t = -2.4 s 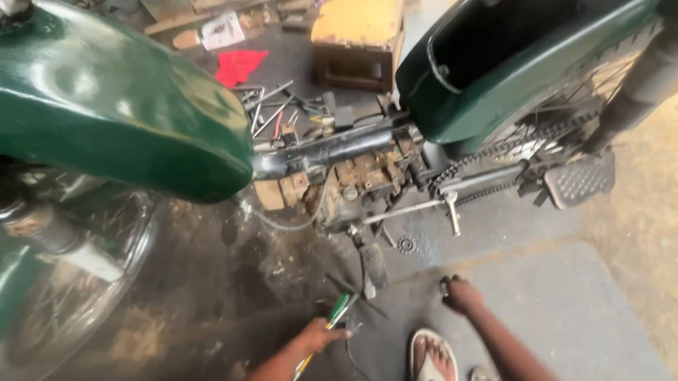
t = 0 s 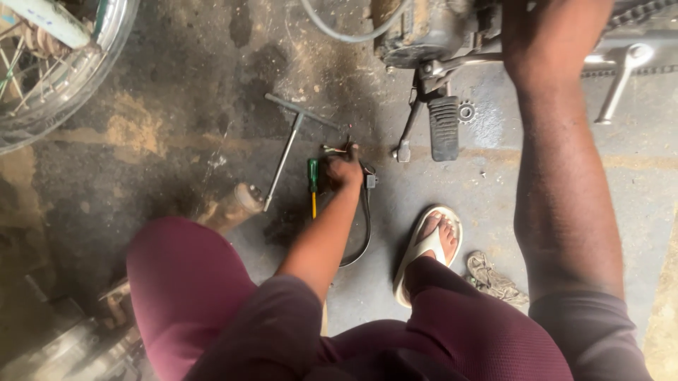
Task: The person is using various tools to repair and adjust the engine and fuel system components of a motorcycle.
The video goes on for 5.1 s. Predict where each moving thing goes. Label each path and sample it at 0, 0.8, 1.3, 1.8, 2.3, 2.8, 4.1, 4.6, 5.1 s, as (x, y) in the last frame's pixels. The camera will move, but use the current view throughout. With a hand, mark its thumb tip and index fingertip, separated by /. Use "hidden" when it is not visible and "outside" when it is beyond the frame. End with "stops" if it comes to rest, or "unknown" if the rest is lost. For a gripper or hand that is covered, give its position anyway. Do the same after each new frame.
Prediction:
black ignition coil with wires: (367, 179) (426, 104) (420, 109) (416, 108) (409, 98) (407, 103) (423, 102) (424, 99) (423, 105)
left hand: (367, 153)/(348, 152) (448, 20)/(447, 21) (459, 2)/(459, 1) outside (456, 3)/outside (464, 1)/(456, 2) outside outside/(460, 2) (461, 1)/(463, 7)

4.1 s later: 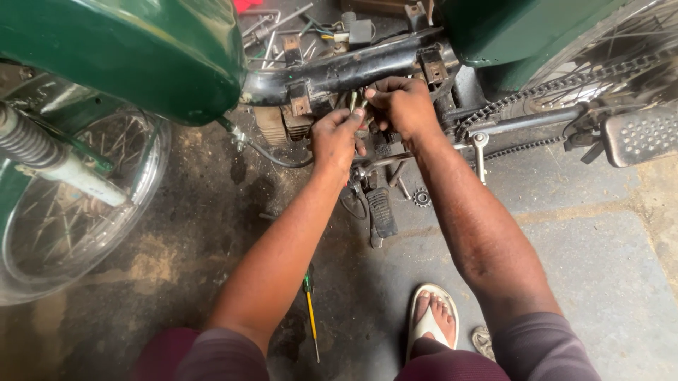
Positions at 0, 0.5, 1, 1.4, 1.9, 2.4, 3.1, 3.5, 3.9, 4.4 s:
black ignition coil with wires: (355, 182) (357, 180) (358, 184) (359, 183) (358, 185) (355, 179) (427, 176) (429, 179) (417, 179) (417, 182)
wire leads with green connectors: (367, 96) (364, 96) (367, 99) (367, 99) (367, 99) (367, 99) (408, 103) (405, 108) hidden hidden
left hand: (358, 110)/(362, 115) (358, 116)/(362, 119) (361, 118)/(364, 121) (362, 120)/(365, 119) (352, 119)/(361, 125) (353, 114)/(338, 94) (393, 102)/(403, 92) (390, 107)/(399, 99) (389, 118)/(398, 107) (388, 106)/(393, 103)
right hand: (368, 90)/(367, 96) (365, 91)/(368, 102) (370, 100)/(370, 106) (368, 99)/(368, 108) (364, 122)/(370, 107) (375, 122)/(375, 125) (423, 111)/(423, 106) (424, 111)/(427, 109) (416, 114)/(418, 103) (408, 117)/(414, 112)

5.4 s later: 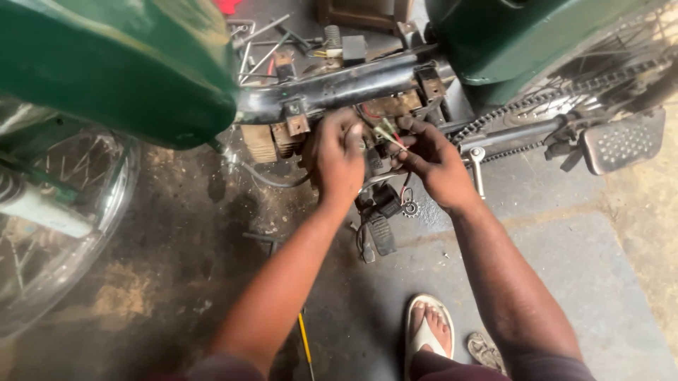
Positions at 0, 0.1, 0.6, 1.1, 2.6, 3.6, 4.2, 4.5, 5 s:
black ignition coil with wires: (387, 200) (386, 197) (369, 199) (347, 208) (331, 202) (324, 191) hidden hidden hidden
wire leads with green connectors: (375, 119) (375, 119) (375, 119) (375, 119) (334, 110) (331, 125) (330, 122) (333, 124) (325, 129)
left hand: (361, 129)/(358, 114) (367, 138)/(360, 136) (351, 133)/(359, 132) (341, 141)/(343, 141) (338, 141)/(334, 133) (326, 135)/(330, 124) (328, 132)/(331, 126) (331, 130)/(331, 126) (326, 133)/(328, 130)
right hand: (402, 152)/(402, 123) (398, 154)/(400, 116) (388, 146)/(392, 126) (399, 134)/(393, 111) (345, 115)/(349, 104) (351, 125)/(347, 110) (357, 130)/(351, 115) (358, 131)/(350, 115) (346, 131)/(347, 121)

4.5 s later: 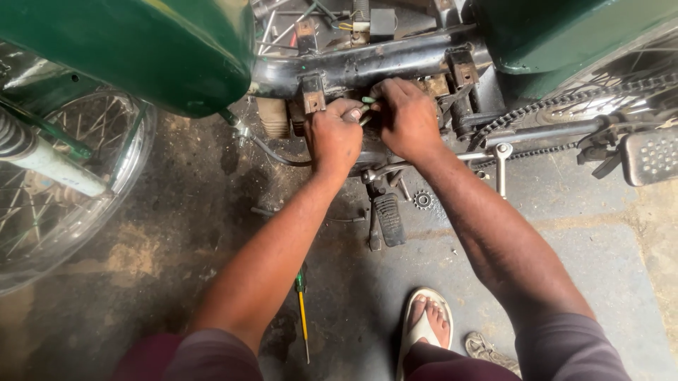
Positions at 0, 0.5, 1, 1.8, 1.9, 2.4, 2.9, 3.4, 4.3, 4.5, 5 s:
wire leads with green connectors: (369, 101) (366, 103) (384, 88) (376, 100) (373, 99) (372, 100) (373, 99) (371, 102) (366, 106) (363, 107) (355, 107)
left hand: (356, 109)/(357, 105) (351, 112)/(353, 109) (360, 146)/(365, 123) (353, 114)/(347, 102) (348, 115)/(343, 107) (351, 117)/(352, 103) (352, 124)/(354, 106) (345, 120)/(352, 106) (347, 111)/(350, 103) (343, 114)/(348, 112) (340, 108)/(342, 106)
right hand: (385, 113)/(378, 94) (373, 111)/(375, 100) (385, 97)/(387, 89) (384, 102)/(385, 95) (381, 104)/(383, 94) (397, 108)/(382, 94) (391, 113)/(376, 92) (382, 103)/(379, 93) (376, 106)/(373, 100) (357, 119)/(353, 102) (369, 119)/(367, 97)

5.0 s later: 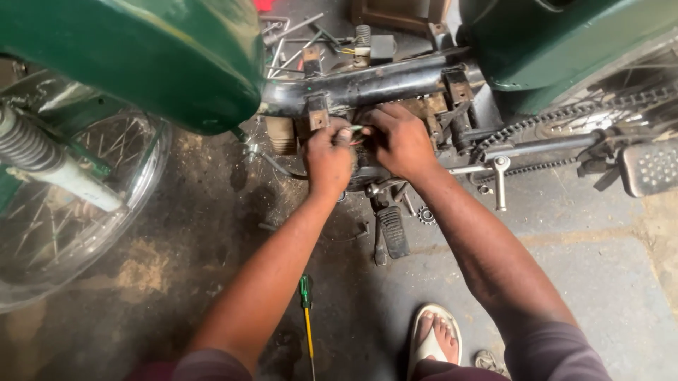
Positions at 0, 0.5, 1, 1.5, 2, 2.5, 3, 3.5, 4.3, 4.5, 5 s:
black ignition coil with wires: (342, 195) (342, 197) (341, 194) (341, 192) (339, 195) (358, 203) (405, 146) (358, 143) (386, 120) (386, 117) (395, 126)
wire leads with green connectors: (358, 128) (363, 133) (364, 135) (369, 126) (371, 119) (414, 80) (414, 80) (414, 80) (413, 90) (431, 86) (431, 86)
left hand: (345, 129)/(346, 127) (352, 133)/(354, 134) (353, 135)/(355, 135) (353, 130)/(358, 128) (356, 135)/(355, 125) (362, 132)/(366, 129) (391, 170)/(377, 127) (359, 162)/(344, 116) (379, 138)/(366, 102) (383, 142)/(381, 104) (380, 116)/(391, 101)
right hand: (372, 139)/(370, 119) (377, 143)/(373, 125) (374, 140)/(369, 129) (386, 125)/(375, 115) (391, 117)/(380, 110) (345, 222)/(357, 171) (380, 150)/(409, 121) (429, 115)/(438, 89) (430, 115)/(428, 86) (431, 116)/(425, 97) (428, 119)/(433, 117)

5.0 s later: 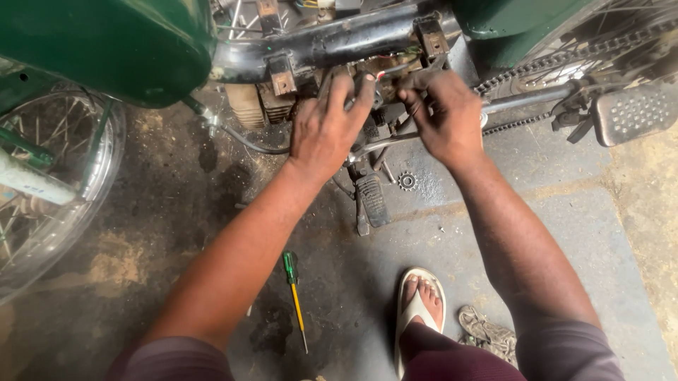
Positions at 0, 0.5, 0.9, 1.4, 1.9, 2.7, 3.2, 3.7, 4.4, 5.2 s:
black ignition coil with wires: (370, 101) (372, 98) (370, 101) hidden hidden hidden hidden (358, 61) (364, 63) (368, 59)
right hand: (404, 91)/(410, 88) (392, 109)/(391, 91) (384, 111)/(383, 101) (407, 195)/(407, 191) (378, 238)/(379, 230) (377, 251)/(372, 247) (363, 256)/(355, 241) (378, 150)/(376, 139) (383, 72)/(391, 67) (388, 87)/(380, 75)

